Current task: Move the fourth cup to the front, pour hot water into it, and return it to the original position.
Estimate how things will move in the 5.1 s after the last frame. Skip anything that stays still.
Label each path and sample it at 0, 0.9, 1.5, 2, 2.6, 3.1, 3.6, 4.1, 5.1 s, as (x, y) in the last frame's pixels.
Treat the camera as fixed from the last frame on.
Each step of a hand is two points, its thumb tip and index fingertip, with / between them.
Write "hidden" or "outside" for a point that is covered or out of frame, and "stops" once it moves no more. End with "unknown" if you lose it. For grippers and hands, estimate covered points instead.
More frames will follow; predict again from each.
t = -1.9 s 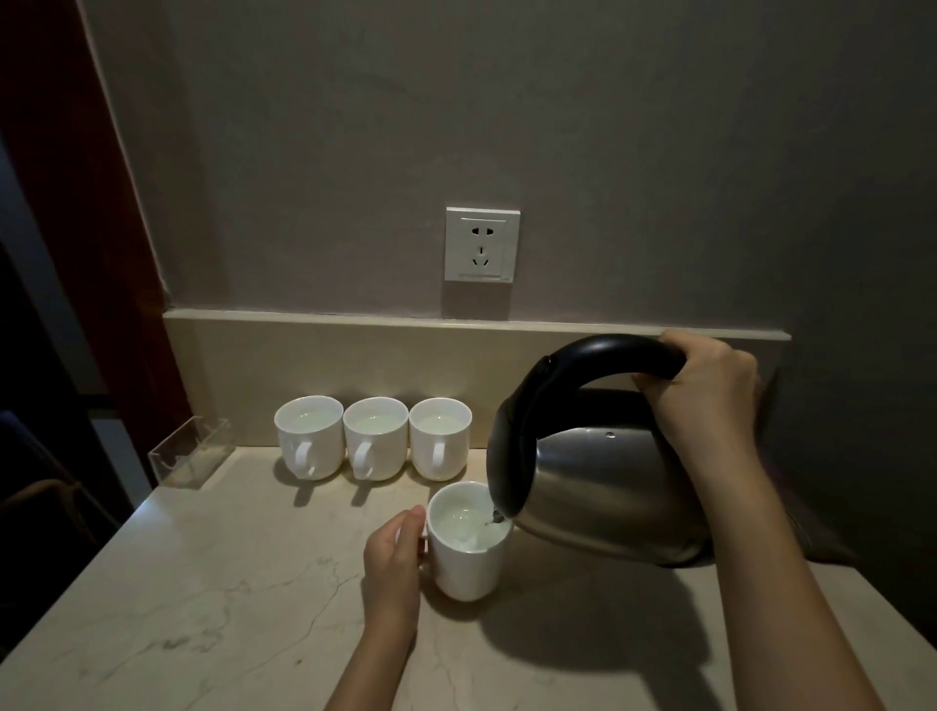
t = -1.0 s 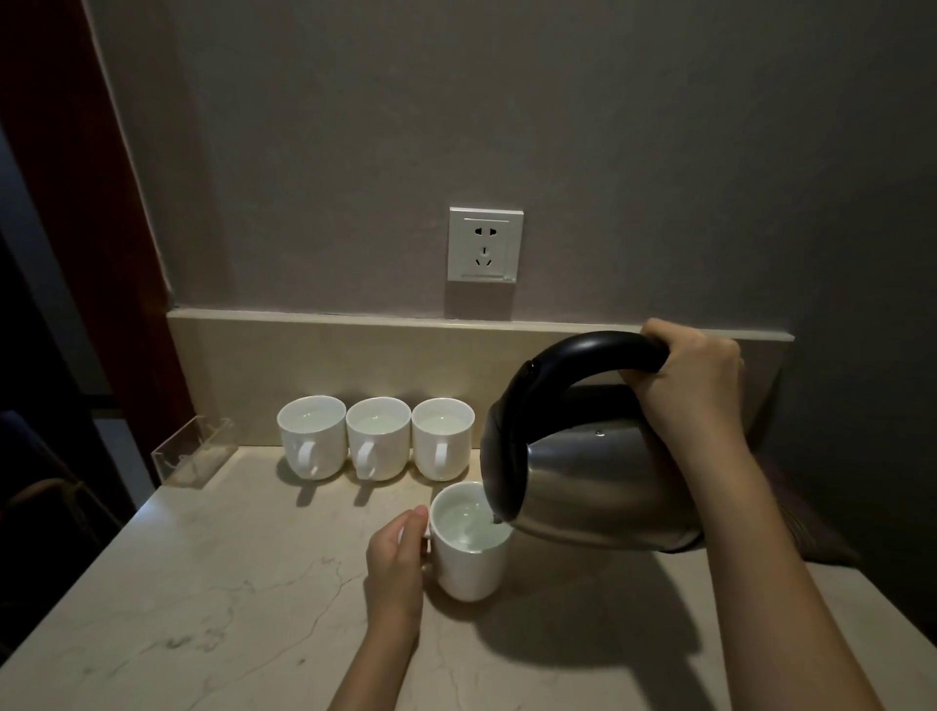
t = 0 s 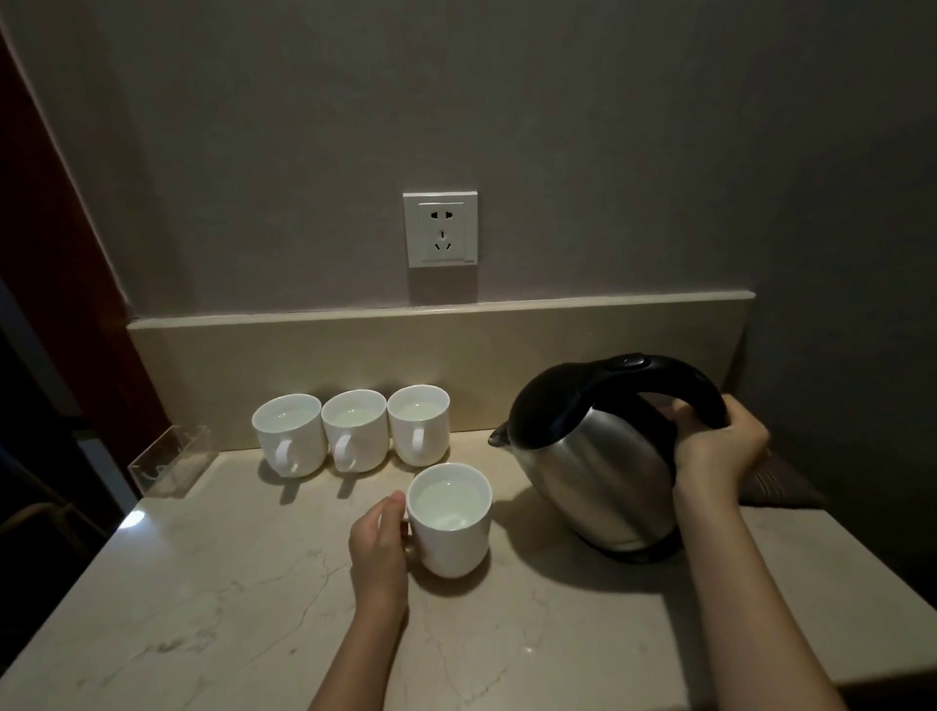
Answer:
white ceramic mug: (449, 520) (450, 522) (449, 521) (449, 521) (449, 520) (451, 521) (480, 496) (487, 455) (478, 422)
steel kettle with black handle: (603, 459) (638, 464) (656, 479) (659, 482) (673, 480) stops
left hand: (395, 492)/(414, 528) (395, 494)/(408, 528) (395, 497)/(407, 527) (394, 495)/(408, 522) (393, 495)/(410, 523) (397, 496)/(423, 490) (453, 499)/(452, 470) (496, 468)/(468, 445) (497, 433)/(460, 431)
right hand: (677, 411)/(679, 408) (742, 441)/(732, 410) (764, 460)/(757, 434) (759, 448)/(766, 416) (581, 398)/(570, 399) (447, 501)/(478, 481) (491, 438)/(493, 438) (501, 399)/(499, 404) (499, 380)/(496, 389)

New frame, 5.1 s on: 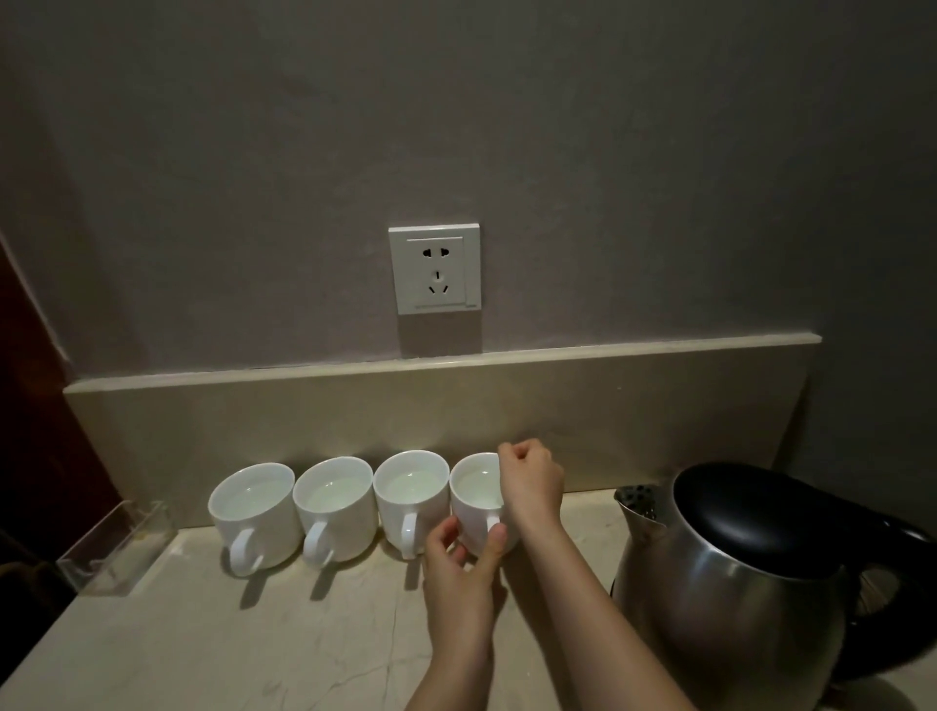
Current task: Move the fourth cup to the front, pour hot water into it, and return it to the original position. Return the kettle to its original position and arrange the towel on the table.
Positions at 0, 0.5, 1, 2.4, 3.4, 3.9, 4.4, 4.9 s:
steel kettle with black handle: (744, 594) (744, 594) (744, 594) (730, 592) (662, 499) stops
purple-brown striped towel: (876, 584) (876, 584) (876, 584) (876, 584) (876, 584) (876, 584) (844, 550) (871, 580)
left hand: (507, 524)/(462, 512) (506, 511)/(465, 502) (504, 506)/(473, 506) (836, 626)/(668, 487) (612, 429)/(620, 411) (675, 362)/(695, 356) (845, 612)/(821, 563) (841, 620)/(836, 585)
right hand: (509, 446)/(506, 456) (510, 437)/(506, 452) (494, 443)/(507, 448) (720, 446)/(702, 454) (708, 416)/(701, 392) (799, 445)/(784, 430) (877, 581)/(846, 552) (911, 645)/(874, 595)

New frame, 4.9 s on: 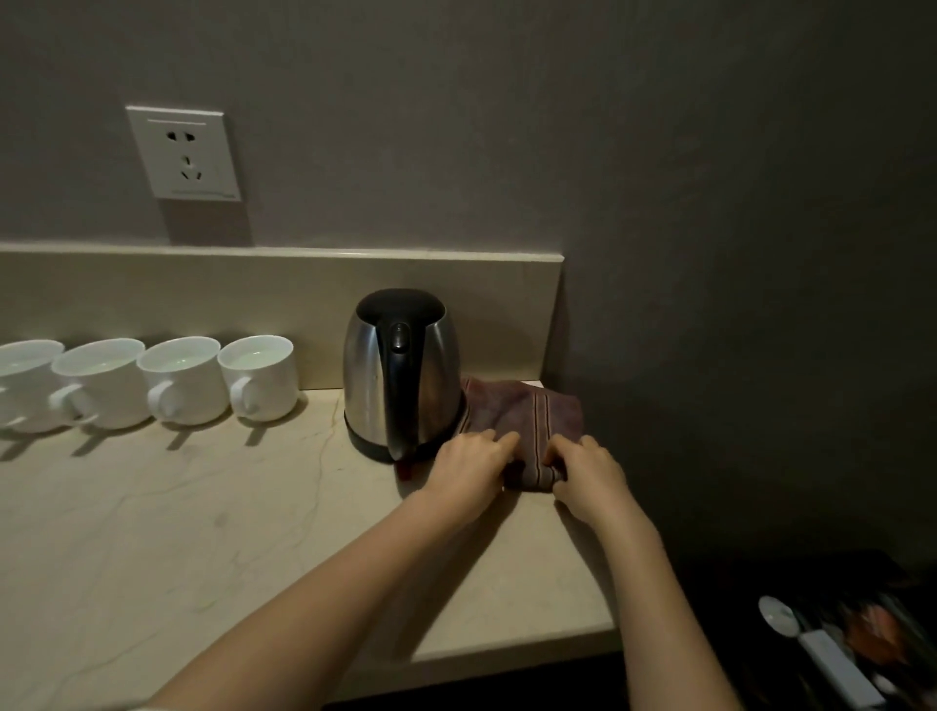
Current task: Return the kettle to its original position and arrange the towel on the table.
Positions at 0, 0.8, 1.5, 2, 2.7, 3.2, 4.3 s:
purple-brown striped towel: (520, 431) (443, 558) (133, 536) outside outside (309, 547) (528, 430)
left hand: (505, 464)/(513, 442) (381, 619)/(418, 597) (54, 561)/(113, 466) outside outside (313, 611)/(308, 566) (529, 449)/(513, 429)
right hand: (551, 482)/(541, 450) (467, 541)/(499, 493) (179, 522)/(228, 486) outside/(23, 484) outside/(29, 544) (332, 525)/(333, 512) (535, 420)/(530, 412)

